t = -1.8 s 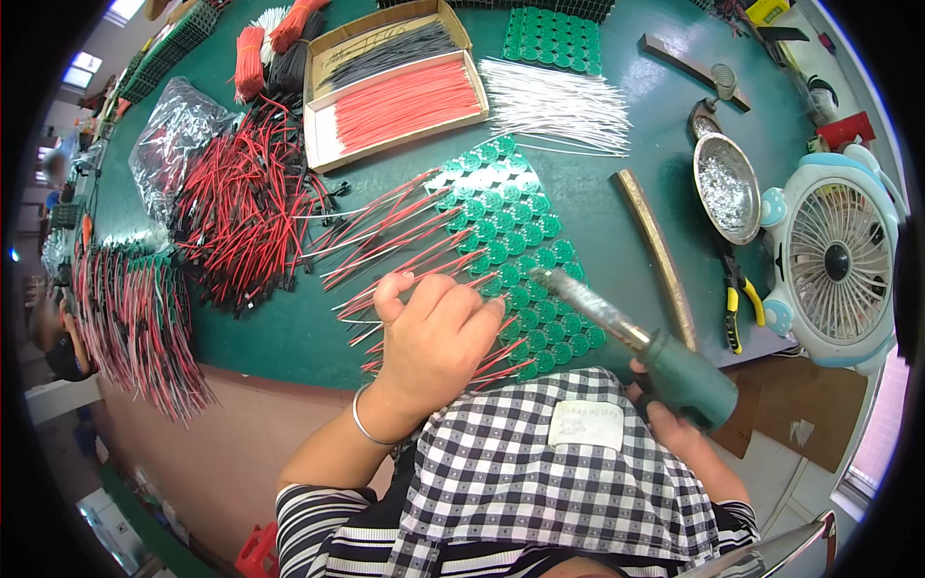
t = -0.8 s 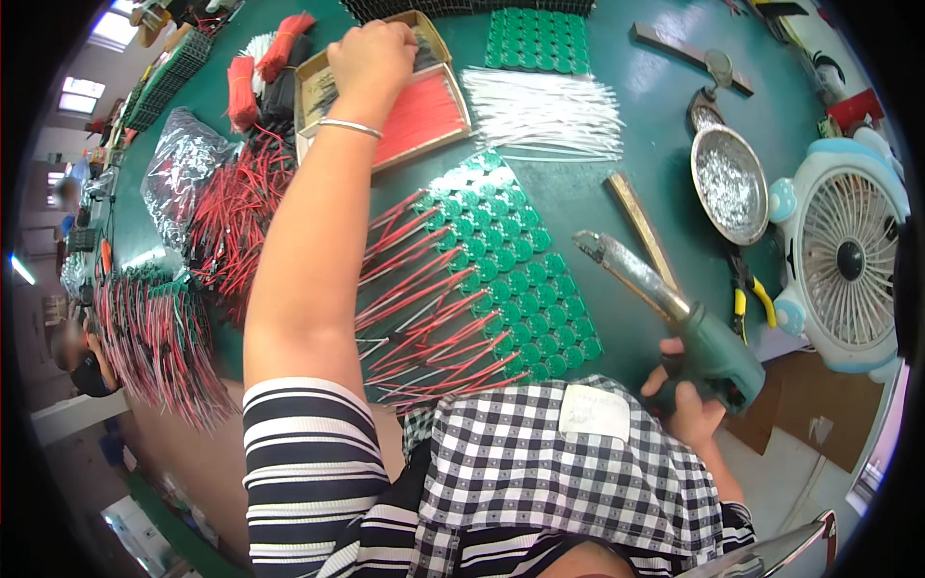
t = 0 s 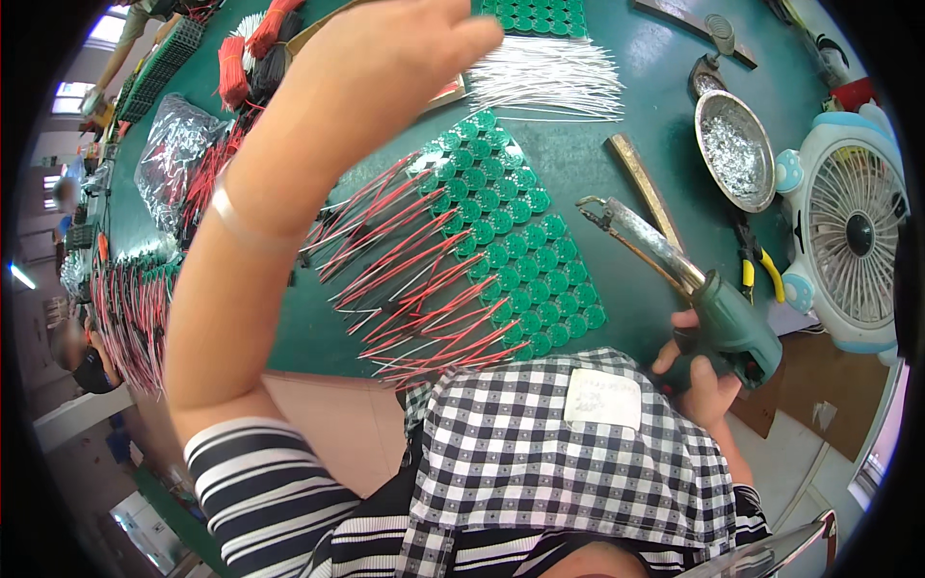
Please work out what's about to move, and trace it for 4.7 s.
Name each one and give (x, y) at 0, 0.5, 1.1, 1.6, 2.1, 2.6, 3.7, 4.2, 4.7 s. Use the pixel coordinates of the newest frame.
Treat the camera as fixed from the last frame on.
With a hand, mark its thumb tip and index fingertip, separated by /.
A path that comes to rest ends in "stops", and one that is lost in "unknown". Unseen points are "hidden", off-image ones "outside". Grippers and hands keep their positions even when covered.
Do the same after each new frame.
green soldering gun: (717, 303) (776, 303) (711, 340) (670, 364) (668, 359) (659, 362) (652, 363) (669, 358) (676, 357)
left hand: (450, 57)/(456, 46) (568, 151)/(572, 149) (491, 312)/(508, 293) (476, 326)/(490, 312) (473, 321)/(492, 305) (476, 327)/(497, 311) unknown
right hand: (698, 361)/(699, 306) (751, 348)/(743, 301) (688, 393)/(680, 342) (653, 405)/(649, 377) (650, 400)/(647, 373) (644, 393)/(637, 374) (640, 405)/(638, 375) (647, 399)/(642, 366) (655, 390)/(652, 367)

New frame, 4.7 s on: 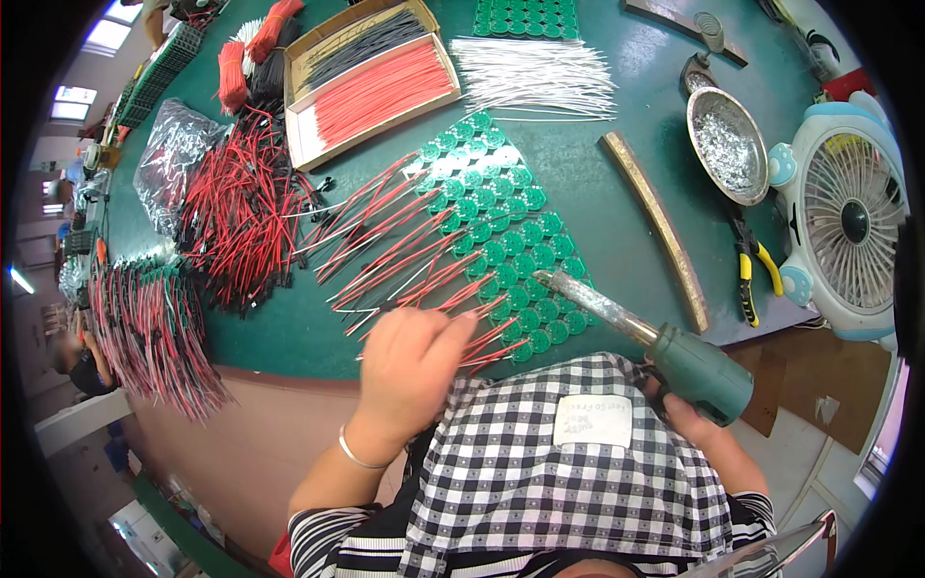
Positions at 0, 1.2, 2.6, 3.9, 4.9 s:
green soldering gun: (675, 355) (661, 374) (727, 332) (652, 360) (689, 325)
left hand: (447, 340)/(463, 323) (504, 329)/(505, 331) (519, 213)/(507, 203) (504, 333)/(507, 331) (498, 334)/(500, 331)
right hand: (655, 389)/(651, 366) (651, 410)/(645, 385) (706, 380)/(707, 329) (644, 402)/(650, 350) (674, 377)/(661, 329)

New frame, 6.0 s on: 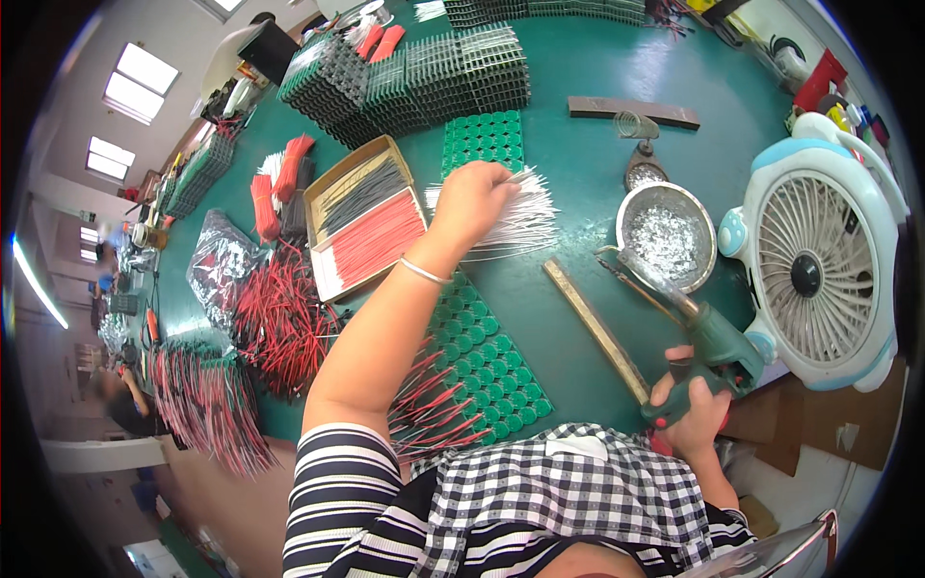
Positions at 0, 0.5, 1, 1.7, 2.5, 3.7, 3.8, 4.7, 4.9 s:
green soldering gun: (710, 332) (719, 326) (668, 291) (665, 254) (595, 309) (556, 400) (562, 396) (587, 414) (589, 417)
small bunch of white wires: (515, 179) (530, 183) (603, 408) (355, 365) (365, 342) (360, 356) (361, 356) (370, 372) (370, 373)
left hand: (509, 189)/(506, 183) (510, 206)/(528, 196) (564, 410)/(591, 395) (395, 381)/(409, 368) (392, 350)/(399, 339) (403, 359)/(410, 354) (403, 359)/(411, 355) (416, 378)/(422, 371) (416, 378)/(422, 373)
right hand: (697, 378)/(691, 342) (709, 373)/(705, 338) (635, 350)/(639, 303) (665, 331)/(684, 265) (609, 370)/(603, 330) (545, 441)/(546, 406) (544, 444)/(549, 405) (580, 460)/(565, 432) (584, 467)/(567, 439)

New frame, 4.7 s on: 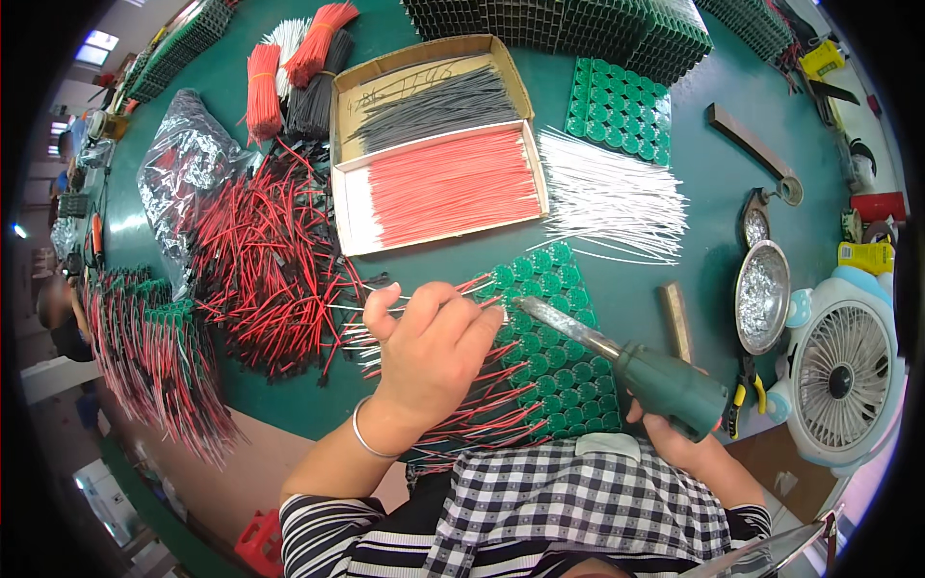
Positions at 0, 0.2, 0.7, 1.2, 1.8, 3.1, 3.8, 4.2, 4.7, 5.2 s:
green soldering gun: (647, 374) (642, 375) (665, 371) (655, 387) (651, 385) (644, 398) (651, 410) (638, 399) (660, 390) (634, 391)
small bunch of white wires: (421, 312) (420, 313) (421, 315) (432, 333) (432, 335) (440, 354) (448, 369) (447, 362) (447, 357) (445, 352)
left hand: (481, 323)/(492, 316) (480, 322)/(492, 318) (480, 324)/(491, 318) (488, 341)/(501, 335) (492, 342)/(499, 335) (501, 360)/(507, 351) (508, 375)/(516, 366) (505, 366)/(514, 357) (502, 357)/(513, 354) (499, 350)/(510, 350)
right hand: (637, 416)/(627, 389) (631, 420)/(622, 394) (649, 423)/(640, 377) (656, 420)/(639, 398) (640, 427)/(631, 405) (636, 441)/(632, 417) (641, 452)/(641, 407) (627, 442)/(628, 418) (648, 435)/(643, 394) (622, 430)/(626, 407)

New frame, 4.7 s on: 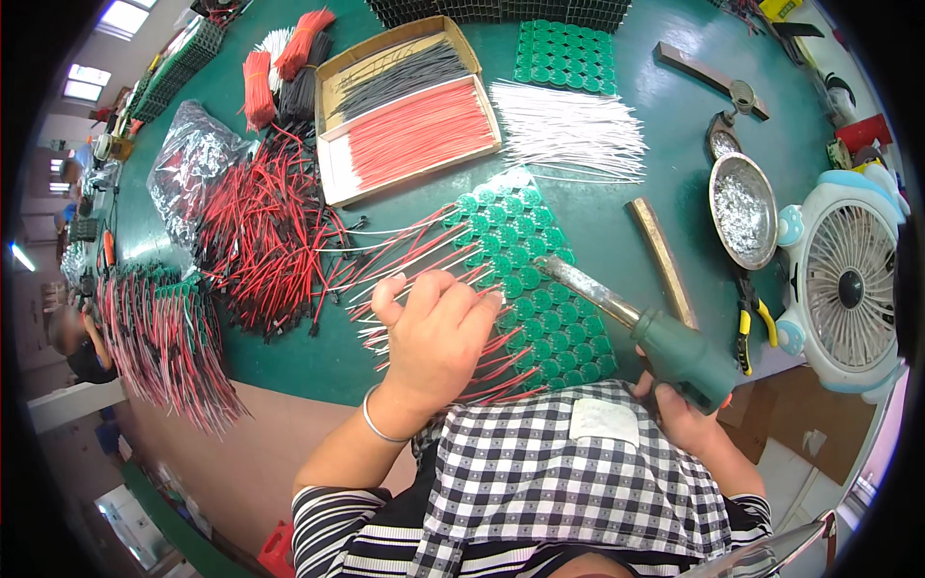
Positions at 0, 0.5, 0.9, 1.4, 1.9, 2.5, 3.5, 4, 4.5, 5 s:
green soldering gun: (662, 340) (636, 348) (693, 322) (786, 328) (644, 353) (659, 355) (643, 359) (674, 351) (653, 365) (643, 361)
small bunch of white wires: (425, 308) (424, 304) (425, 300) (427, 295) (443, 306) (446, 304) (454, 314) (451, 308) (457, 328) (456, 325)
left hand: (483, 308)/(492, 302) (480, 302)/(490, 299) (479, 299)/(490, 296) (483, 299)/(490, 290) (498, 302)/(509, 295) (500, 299)/(511, 293) (511, 312)/(516, 303) (502, 305)/(516, 298) (511, 326)/(516, 317) (508, 322)/(516, 315)
right hand: (654, 391)/(645, 348) (627, 393)/(628, 366) (675, 372)/(677, 337) (751, 365)/(769, 330) (626, 394)/(626, 367) (632, 386)/(629, 368) (630, 392)/(625, 372) (647, 385)/(647, 346) (633, 393)/(632, 378) (634, 390)/(631, 371)

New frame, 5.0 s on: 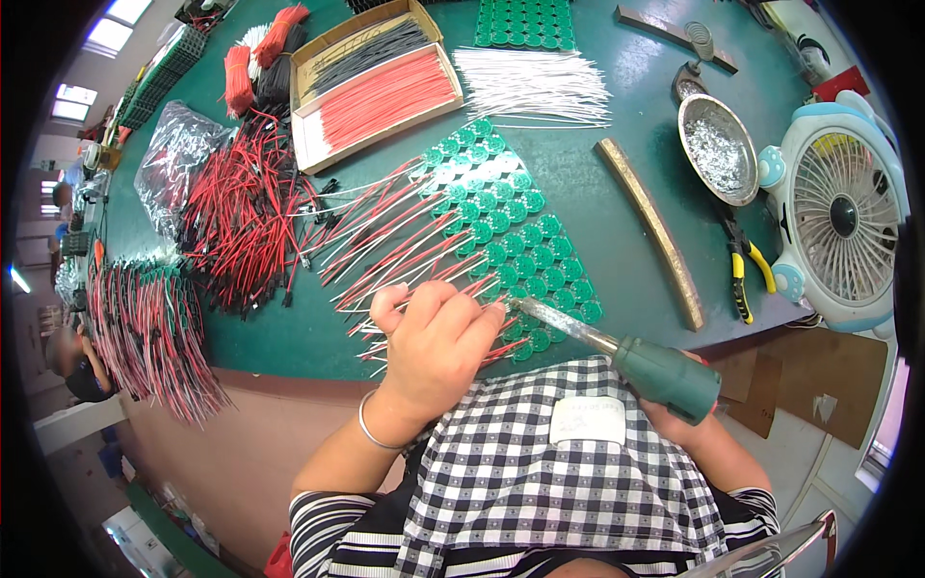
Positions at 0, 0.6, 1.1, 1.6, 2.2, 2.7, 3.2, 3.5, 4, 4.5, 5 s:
green soldering gun: (643, 366) (667, 373) (651, 371) (672, 363) (662, 382) (649, 381) (690, 345) (709, 310) (771, 284) (757, 250) (752, 242)
small bunch of white wires: (426, 322) (431, 332) (433, 332) (433, 333) (439, 349) (439, 347) (437, 345) (440, 349) hidden hidden hidden
left hand: (486, 321)/(494, 312) (484, 333)/(501, 324) (494, 334)/(499, 326) (493, 333)/(499, 326) (496, 354)/(506, 343) (495, 350)/(503, 343) (493, 350)/(500, 340) (496, 353)/(503, 344) (578, 78)/(579, 79) (304, 140)/(301, 129) (249, 224)/(245, 223)
right hand: (634, 399)/(629, 377) (651, 414)/(647, 378) (638, 416)/(636, 375) (652, 404)/(648, 380) (650, 425)/(647, 386) (642, 421)/(635, 385) (667, 392)/(666, 354) (684, 359)/(690, 307) (750, 339)/(733, 299) (744, 311)/(725, 270) (733, 303)/(721, 260)

